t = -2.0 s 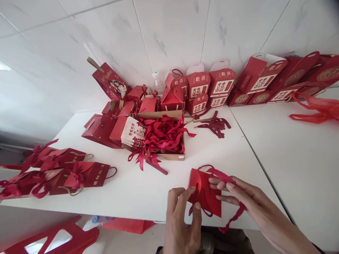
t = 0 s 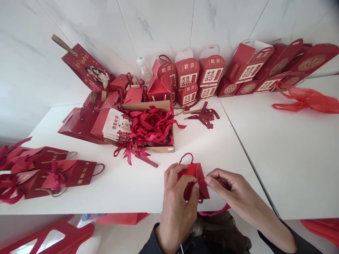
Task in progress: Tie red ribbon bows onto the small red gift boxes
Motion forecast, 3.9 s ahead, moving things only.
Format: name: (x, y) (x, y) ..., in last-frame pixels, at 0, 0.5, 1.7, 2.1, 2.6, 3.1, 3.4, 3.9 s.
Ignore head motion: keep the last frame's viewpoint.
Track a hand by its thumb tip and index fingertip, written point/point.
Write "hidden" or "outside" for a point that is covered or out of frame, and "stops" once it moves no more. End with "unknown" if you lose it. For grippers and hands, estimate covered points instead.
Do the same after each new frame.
small red gift box with cord handles: (194, 181) (189, 182) (187, 183) (187, 183) (188, 183) (191, 182) stops
red satin ribbon: (204, 183) (191, 184) (183, 181) (181, 181) (182, 183) (174, 182) (173, 182) (188, 182)
left hand: (192, 183)/(198, 184) (185, 190)/(183, 181) (171, 188)/(167, 178) (171, 189)/(166, 179) (171, 182)/(173, 186) (138, 183)/(138, 188) (127, 183)/(126, 190) unknown
right hand: (203, 177)/(204, 188) (194, 178)/(190, 185) (188, 178)/(185, 184) (186, 176)/(184, 183) (183, 179)/(181, 181) (209, 183)/(204, 171) (209, 189)/(207, 193) (212, 193)/(212, 198)

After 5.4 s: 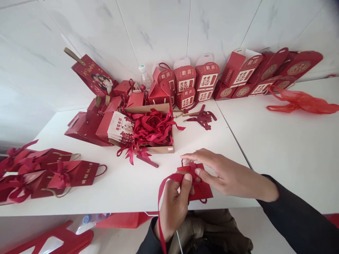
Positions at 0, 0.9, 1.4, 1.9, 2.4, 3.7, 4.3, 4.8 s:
red satin ribbon: (172, 179) (187, 189) (186, 188) (189, 186) (190, 182) (195, 172) (192, 182) (193, 178)
left hand: (190, 172)/(193, 194) (186, 179)/(194, 172) (188, 181)/(193, 181) (181, 186)/(180, 193) (178, 184)/(180, 183) (193, 183)/(194, 183) (168, 174)/(168, 181) (195, 183)/(191, 184)
right hand: (197, 169)/(182, 161) (195, 176)/(189, 178) (202, 169)/(204, 179) (217, 171)/(221, 178) (208, 166)/(210, 176) (200, 167)/(198, 170) (207, 169)/(204, 175) (201, 188)/(189, 179)

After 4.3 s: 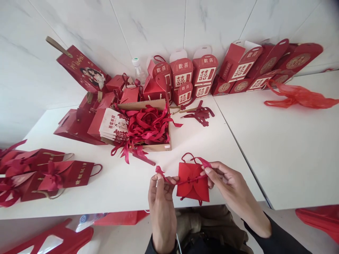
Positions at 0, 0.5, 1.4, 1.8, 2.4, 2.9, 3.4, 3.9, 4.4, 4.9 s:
small red gift box with cord handles: (193, 181) (193, 180) (194, 181) (193, 183) (197, 190) (197, 185) (201, 185) (200, 185) (203, 186) (204, 186)
red satin ribbon: (190, 180) (190, 176) (193, 180) (195, 178) (196, 176) (199, 176) (194, 174) (196, 172) (200, 174) (198, 182)
left hand: (164, 174)/(165, 180) (192, 182)/(189, 183) (188, 180)/(189, 183) (185, 172)/(195, 173) (197, 180)/(203, 180) (200, 182)/(205, 178) (200, 173)/(204, 185) (198, 170)/(204, 175) (200, 171)/(203, 188) (204, 179)/(204, 179)
right hand: (205, 167)/(202, 172) (198, 186)/(186, 178) (214, 177)/(209, 175) (208, 179)/(204, 178) (203, 175)/(202, 180) (205, 180)/(192, 173) (206, 171)/(198, 172) (205, 185)/(197, 162) (209, 177)/(202, 166) (209, 186)/(207, 186)

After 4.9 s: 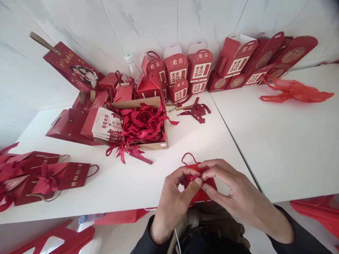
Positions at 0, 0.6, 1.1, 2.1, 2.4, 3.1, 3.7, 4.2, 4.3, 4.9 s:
red satin ribbon: (193, 179) (200, 180) (202, 179) (199, 184) (199, 183) (198, 181) (197, 183) (201, 178) (201, 179) (199, 183)
left hand: (199, 177)/(200, 176) (190, 183)/(200, 177) (193, 183)/(202, 184) (178, 193)/(183, 194) (177, 194)/(182, 195) (175, 197)/(180, 199) (184, 197)/(187, 193) (191, 198)/(196, 187) (191, 198)/(201, 193) (182, 195)/(187, 196)
right hand: (204, 183)/(203, 183) (204, 180)/(200, 176) (205, 175)/(203, 181) (214, 169)/(214, 175) (214, 168)/(214, 174) (216, 167)/(216, 173) (209, 170)/(207, 170) (209, 169)/(208, 171) (209, 169)/(208, 170) (214, 169)/(212, 170)

